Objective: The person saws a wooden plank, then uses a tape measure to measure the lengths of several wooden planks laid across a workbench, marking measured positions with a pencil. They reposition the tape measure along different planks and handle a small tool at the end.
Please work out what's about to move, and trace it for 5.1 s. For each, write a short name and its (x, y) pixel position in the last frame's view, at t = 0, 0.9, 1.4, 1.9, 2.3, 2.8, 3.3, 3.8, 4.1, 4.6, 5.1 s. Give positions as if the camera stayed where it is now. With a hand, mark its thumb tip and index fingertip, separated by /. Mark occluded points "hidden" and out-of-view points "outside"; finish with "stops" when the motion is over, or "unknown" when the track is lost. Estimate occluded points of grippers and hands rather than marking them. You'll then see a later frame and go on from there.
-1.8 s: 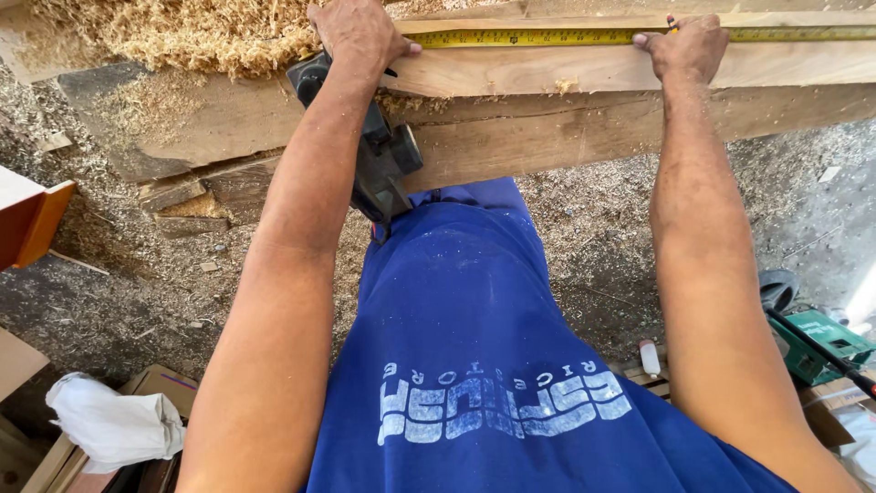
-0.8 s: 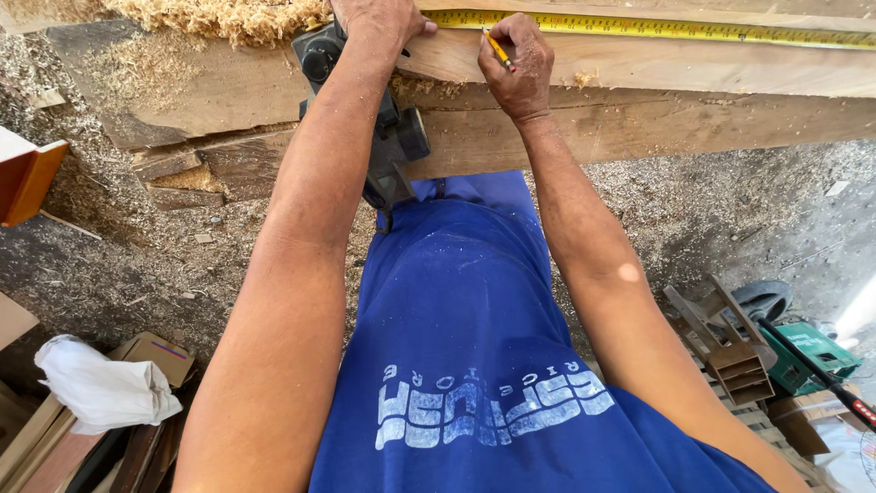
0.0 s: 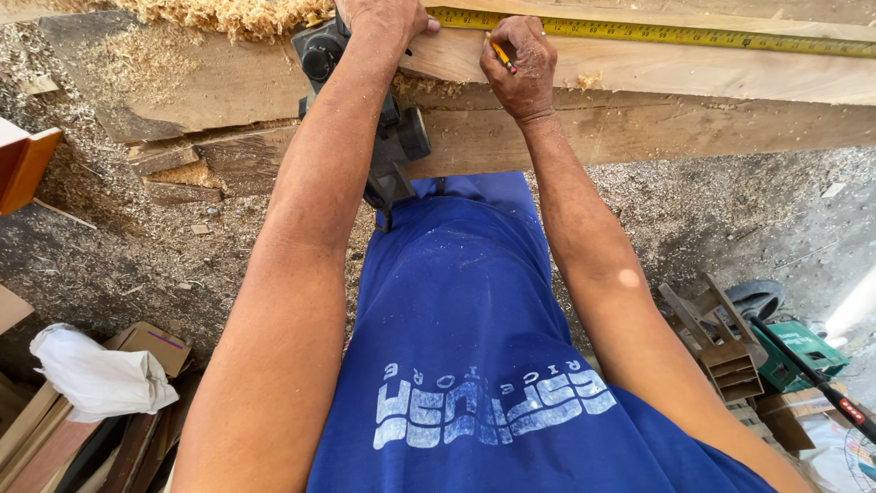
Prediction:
tape measure with yellow blade and orange-black case: (458, 18) (461, 19) (466, 19) (466, 17) (466, 16) (465, 15) (496, 11) (512, 12) (505, 13) (489, 9) (462, 6)
short yellow pencil: (500, 53) (499, 56) (527, 50) (534, 39) (536, 35) (542, 31) (566, 33) (577, 53) (574, 60) (563, 59) (555, 51)
left hand: (435, 22)/(397, 8) (435, 20)/(404, 8) (435, 19)/(401, 10) (434, 19)/(397, 8) (432, 17)/(394, 4) (430, 20)/outside (463, 8)/outside (478, 8)/outside (456, 10)/outside (439, 4)/outside (425, 6)/outside
right hand: (489, 42)/(497, 40) (489, 45)/(497, 44) (515, 36)/(523, 41) (515, 29)/(526, 30) (516, 26)/(527, 27) (522, 26)/(535, 26) (541, 24)/(553, 29) (554, 42)/(568, 46) (551, 49)/(563, 55) (541, 52)/(553, 56) (532, 38)/(545, 45)

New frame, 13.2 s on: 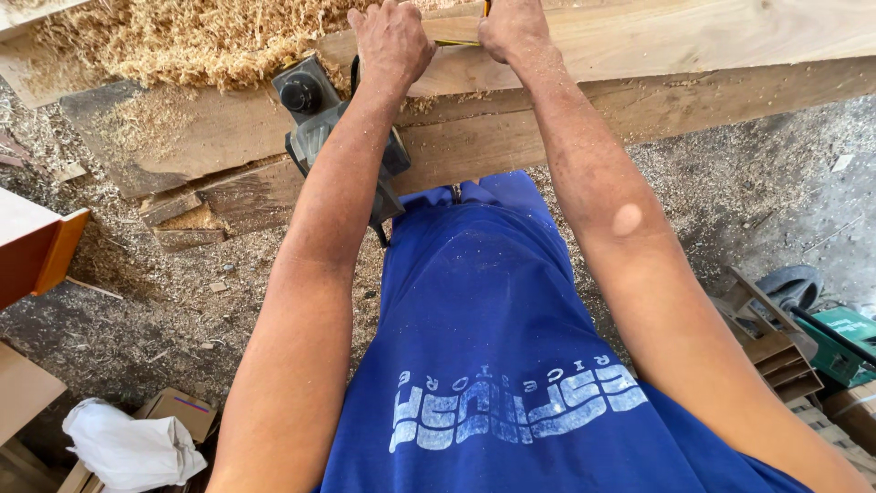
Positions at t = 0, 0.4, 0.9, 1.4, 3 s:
short yellow pencil: hidden (507, 7) (501, 35) (499, 23) (506, 34)
left hand: (418, 39)/(411, 24) (422, 41)/(406, 25) (426, 43)/(406, 29) (434, 42)/(403, 29) (417, 42)/(391, 32)

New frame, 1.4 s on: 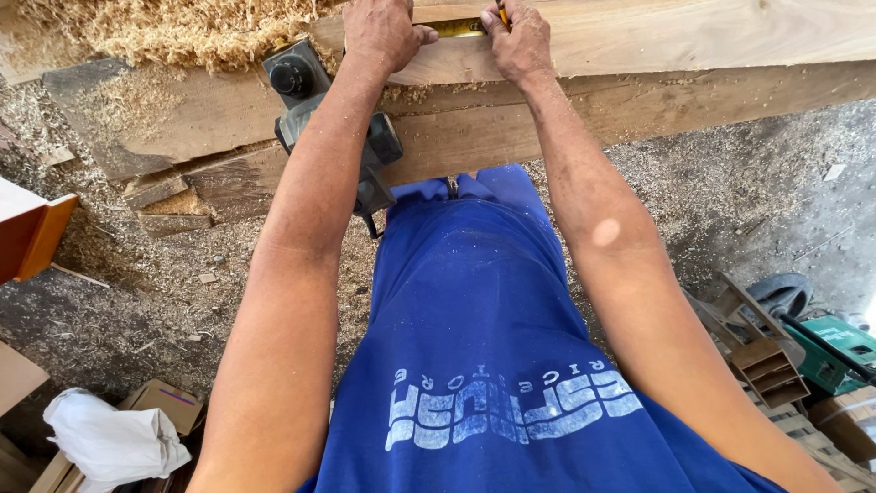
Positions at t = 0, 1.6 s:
right hand: (482, 5)/(481, 14) (491, 14)/(496, 26)

